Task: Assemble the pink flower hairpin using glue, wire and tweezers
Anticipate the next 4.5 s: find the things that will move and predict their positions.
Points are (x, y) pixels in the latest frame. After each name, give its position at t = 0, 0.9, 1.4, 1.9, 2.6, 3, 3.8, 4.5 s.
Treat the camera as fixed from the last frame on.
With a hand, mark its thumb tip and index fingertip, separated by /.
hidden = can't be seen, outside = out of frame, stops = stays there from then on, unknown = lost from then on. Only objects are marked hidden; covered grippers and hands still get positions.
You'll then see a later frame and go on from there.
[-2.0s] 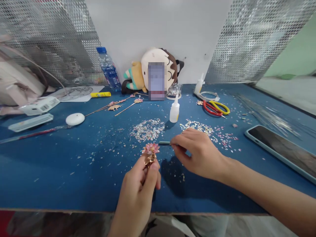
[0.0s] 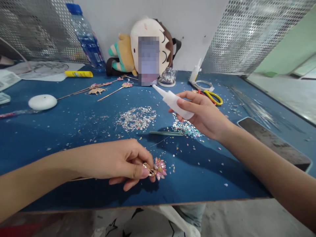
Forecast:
pink flower hairpin with gold stem: (153, 171) (148, 172) (148, 171) (147, 170) (144, 172) (147, 168) (148, 153) (145, 159)
translucent white glue bottle: (175, 103) (168, 114) stops
teal tweezers: (167, 133) (167, 133) (160, 132) (163, 127) (183, 130) (166, 123) (170, 128) (182, 129)
left hand: (159, 182)/(148, 186) (151, 181)/(142, 187) (152, 178)/(145, 186) (150, 180)/(139, 186) (145, 169)/(145, 180) (151, 166)/(158, 160) (158, 153)/(151, 158) (156, 154)/(137, 166)
right hand: (171, 98)/(175, 102) (164, 120)/(172, 99) (164, 135)/(163, 142) (163, 127)/(164, 134) (156, 147)/(152, 163) (154, 134)/(163, 126) (150, 144)/(159, 135) (158, 144)/(162, 141)

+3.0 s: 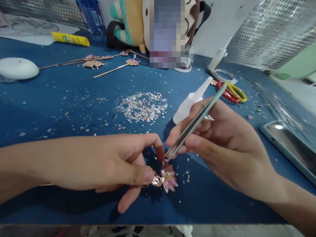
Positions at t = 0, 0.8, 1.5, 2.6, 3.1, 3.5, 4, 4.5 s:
pink flower hairpin with gold stem: (157, 180) (164, 162) (161, 174) stops
teal tweezers: (197, 121) (204, 130) (225, 135) (229, 163) (228, 167) (225, 159) (220, 147) (224, 162)
left hand: (165, 179)/(171, 167) (181, 165)/(167, 170) (181, 171)/(146, 180) (174, 172)/(148, 180) (174, 169)/(148, 177) (176, 172)/(148, 183) (175, 171)/(147, 178) (166, 168)/(149, 176)
right hand: (179, 137)/(202, 127) (171, 151)/(193, 142) (180, 151)/(199, 154) (184, 156)/(178, 174) (185, 158)/(169, 177) unknown

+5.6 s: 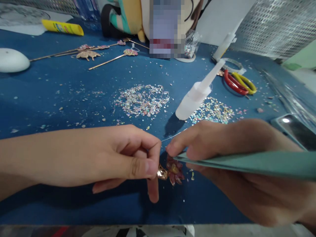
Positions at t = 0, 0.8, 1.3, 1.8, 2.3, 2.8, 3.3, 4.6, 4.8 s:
pink flower hairpin with gold stem: hidden (163, 173) (164, 173) (163, 173) (165, 165) (163, 154) (163, 148) stops
teal tweezers: hidden hidden hidden hidden hidden hidden hidden (214, 111) (227, 107)

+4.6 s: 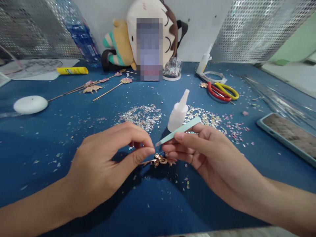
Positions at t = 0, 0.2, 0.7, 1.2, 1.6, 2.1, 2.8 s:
teal tweezers: (179, 131) (187, 127) (194, 121) (203, 125) (223, 132) (263, 41) (184, 93)
left hand: (152, 140)/(150, 153) (152, 136)/(149, 146) (150, 133)/(141, 145) (146, 138)/(154, 138) (150, 138)/(153, 146) (147, 142)/(150, 146) (143, 136)/(148, 138)
right hand: (168, 129)/(178, 141) (170, 127)/(177, 139) (180, 121)/(191, 139) (181, 132)/(194, 130) (191, 134)/(203, 129) (231, 53)/(226, 57) (196, 95)/(188, 96)

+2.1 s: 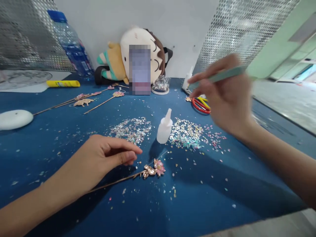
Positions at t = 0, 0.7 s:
teal tweezers: (217, 78) (170, 107)
left hand: (136, 154)/(139, 158) (133, 148)/(137, 150)
right hand: (200, 82)/(196, 85) (180, 109)/(173, 110)

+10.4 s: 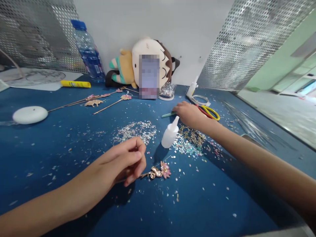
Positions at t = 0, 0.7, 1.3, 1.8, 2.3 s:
teal tweezers: hidden (276, 132) (274, 110) (272, 94) (185, 163)
left hand: (148, 150)/(138, 164) (148, 151)/(137, 160) (148, 145)/(135, 154) (148, 158)/(137, 172) (150, 170)/(147, 183)

